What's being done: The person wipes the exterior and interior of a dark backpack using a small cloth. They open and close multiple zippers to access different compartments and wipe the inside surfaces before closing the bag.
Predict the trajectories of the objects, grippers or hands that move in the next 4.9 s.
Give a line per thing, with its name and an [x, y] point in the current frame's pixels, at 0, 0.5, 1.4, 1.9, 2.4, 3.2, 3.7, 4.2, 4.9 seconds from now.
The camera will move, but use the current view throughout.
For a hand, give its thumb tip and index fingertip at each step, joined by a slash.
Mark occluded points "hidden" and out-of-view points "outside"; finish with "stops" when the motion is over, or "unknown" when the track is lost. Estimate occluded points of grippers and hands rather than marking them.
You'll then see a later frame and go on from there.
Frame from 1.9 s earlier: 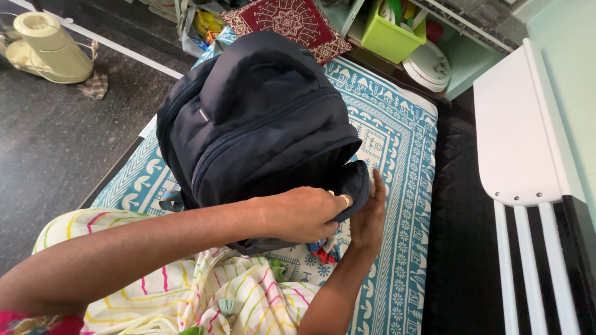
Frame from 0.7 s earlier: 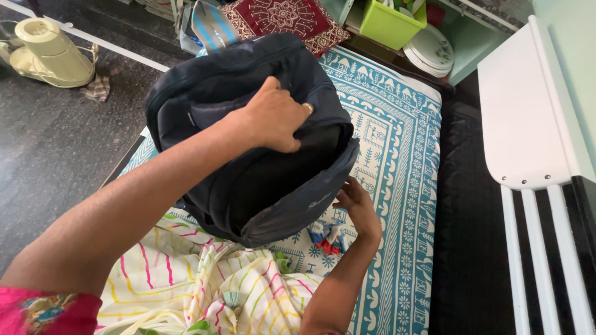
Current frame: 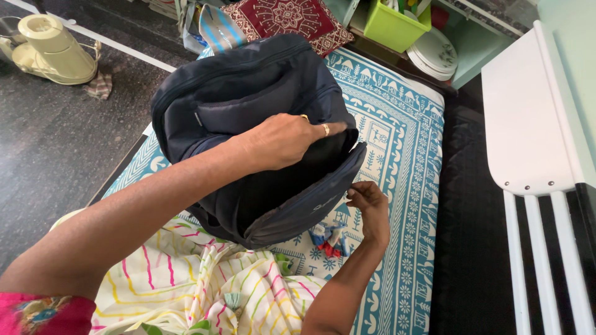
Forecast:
dark navy backpack: [257, 140] [258, 140] [257, 145] [253, 140] [252, 141] [257, 143] [259, 143] [261, 142] [287, 141]
left hand: [304, 138]/[340, 120] [329, 163]/[308, 152] [311, 160]/[304, 153] [302, 150]/[298, 145] [301, 147]/[295, 144] [309, 162]/[298, 159] [311, 166]/[297, 160] [316, 155]/[318, 150] [275, 108]/[253, 55]
right hand: [350, 190]/[352, 186] [351, 188]/[351, 185] [364, 186]/[365, 183] [338, 185]/[341, 177] [342, 183]/[344, 182] [354, 174]/[356, 172] [355, 173]/[356, 171] [264, 216]/[279, 188] [311, 230]/[325, 217]

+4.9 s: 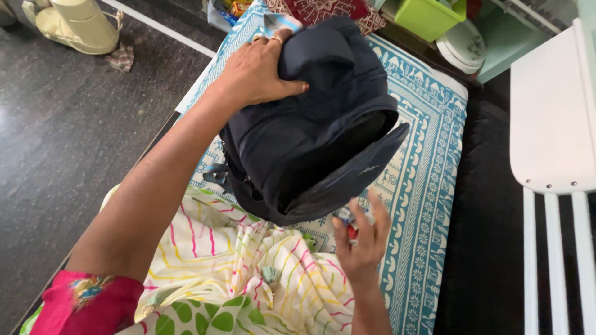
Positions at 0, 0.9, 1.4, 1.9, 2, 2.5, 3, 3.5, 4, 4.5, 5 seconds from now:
dark navy backpack: [312, 126] [309, 128] [304, 127] [305, 128] [304, 128] [308, 129] [308, 132] [307, 135] [314, 134] [309, 134] [282, 138]
left hand: [303, 89]/[284, 31] [297, 82]/[270, 63] [291, 80]/[265, 62] [287, 81]/[262, 67] [287, 81]/[262, 67] [292, 84]/[265, 65] [297, 90]/[269, 67] [302, 113]/[275, 66] [303, 109]/[278, 64] [285, 96]/[266, 59] [300, 24]/[274, 44]
right hand: [332, 218]/[348, 206] [384, 164]/[379, 158] [378, 156]/[374, 150] [382, 150]/[374, 148] [384, 151]/[378, 147] [406, 132]/[407, 129] [398, 127]/[400, 119] [389, 141]/[388, 135] [403, 149]/[407, 149] [385, 160]/[397, 138] [310, 172]/[332, 148]

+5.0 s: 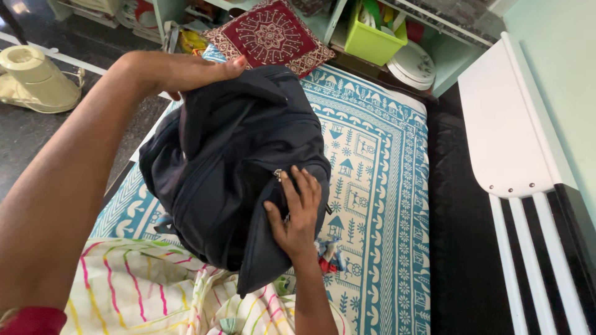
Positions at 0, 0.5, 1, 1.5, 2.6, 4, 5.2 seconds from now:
dark navy backpack: [237, 172] [237, 172] [239, 182] [241, 168] [248, 163] [253, 173] [269, 162]
left hand: [236, 69]/[223, 86] [246, 121]/[237, 81] [246, 124]/[239, 97] [255, 123]/[238, 86] [244, 80]/[242, 89] [231, 125]/[219, 100] [233, 92]/[226, 89]
right hand: [268, 201]/[285, 175] [338, 183]/[354, 164] [331, 183]/[334, 172] [329, 183]/[331, 169] [275, 195]/[300, 168] [278, 197]/[301, 167] [339, 174]/[369, 158]

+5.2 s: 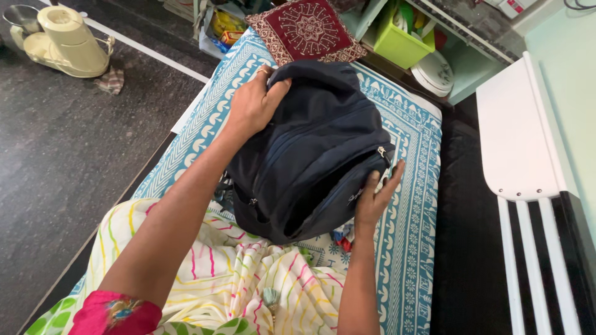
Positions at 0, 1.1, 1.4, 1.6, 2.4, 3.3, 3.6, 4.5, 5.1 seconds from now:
dark navy backpack: [307, 154] [298, 147] [298, 147] [297, 145] [302, 145] [295, 144] [303, 144] [300, 157] [297, 162]
small red, blue and white cloth: [344, 237] [357, 220] [375, 182] [329, 196] [296, 213] [367, 124] [285, 135] [340, 178] [368, 179]
left hand: [286, 80]/[275, 77] [271, 77]/[260, 73] [271, 75]/[262, 75] [269, 74]/[262, 78] [272, 77]/[260, 82] [279, 79]/[262, 82] [274, 85]/[260, 83] [293, 97]/[272, 89] [300, 112]/[285, 80]
right hand: [374, 173]/[403, 161] [354, 212]/[364, 207] [380, 182]/[387, 170] [320, 201]/[332, 185] [307, 218]/[303, 202] [362, 136]/[375, 115] [289, 154]/[285, 146] [344, 165]/[340, 146] [380, 166]/[381, 156]

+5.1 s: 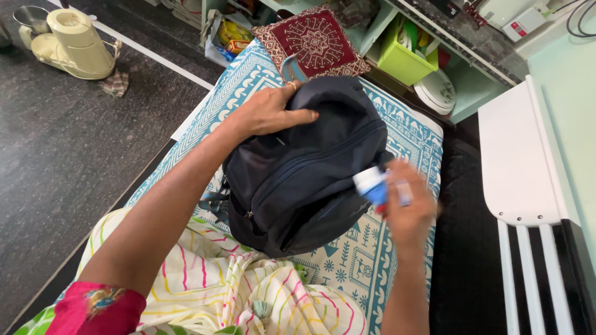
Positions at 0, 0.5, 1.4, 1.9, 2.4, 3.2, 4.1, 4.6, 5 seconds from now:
dark navy backpack: [305, 167] [311, 160] [312, 156] [301, 156] [297, 151] [325, 162] [314, 156] [304, 147] [299, 148]
small red, blue and white cloth: [377, 188] [287, 174] [376, 206] [365, 206] [359, 204] hidden [370, 209] [380, 199] [369, 189]
left hand: [311, 117]/[298, 84] [300, 99]/[289, 101] [297, 85]/[292, 83] [288, 90]/[274, 85] [282, 84]/[271, 82] [354, 94]/[340, 100] [309, 82]/[302, 71] [272, 65]/[267, 70] [269, 64]/[262, 73]
right hand: [390, 177]/[392, 166] [314, 192]/[298, 174] [375, 198]/[374, 194] [358, 198]/[361, 192] [352, 197]/[355, 191] [356, 197]/[350, 192] [366, 199]/[363, 194] [384, 200]/[378, 191] [360, 198]/[360, 189]

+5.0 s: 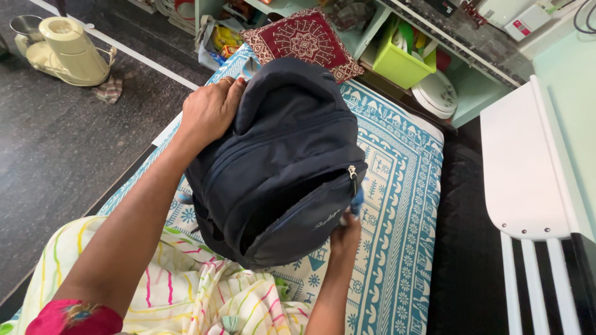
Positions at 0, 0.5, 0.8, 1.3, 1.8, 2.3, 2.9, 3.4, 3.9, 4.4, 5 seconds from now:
dark navy backpack: [276, 164] [278, 163] [278, 164] [277, 159] [275, 161] [289, 164] [297, 167] [295, 165] [299, 160] [297, 160] [293, 163]
small red, blue and white cloth: [355, 204] [352, 210] [365, 213] [251, 224] [340, 200] [354, 250] stops
left hand: [241, 81]/[237, 90] [242, 83]/[238, 93] [243, 83]/[238, 93] [242, 81]/[236, 91] [241, 79]/[232, 93] [258, 91]/[253, 93] [271, 107]/[266, 94] [334, 150]/[338, 131] [375, 167]/[384, 162] [377, 173]/[390, 172] [390, 185]/[396, 185]
right hand: [349, 213]/[349, 203] [354, 209]/[351, 204] [363, 214]/[378, 205] [265, 231]/[270, 217] [329, 215]/[341, 201] [370, 212]/[383, 206] [333, 161]/[358, 137] [370, 172]/[372, 169] [395, 174]/[391, 153] [387, 179]/[385, 170] [388, 187]/[389, 176]

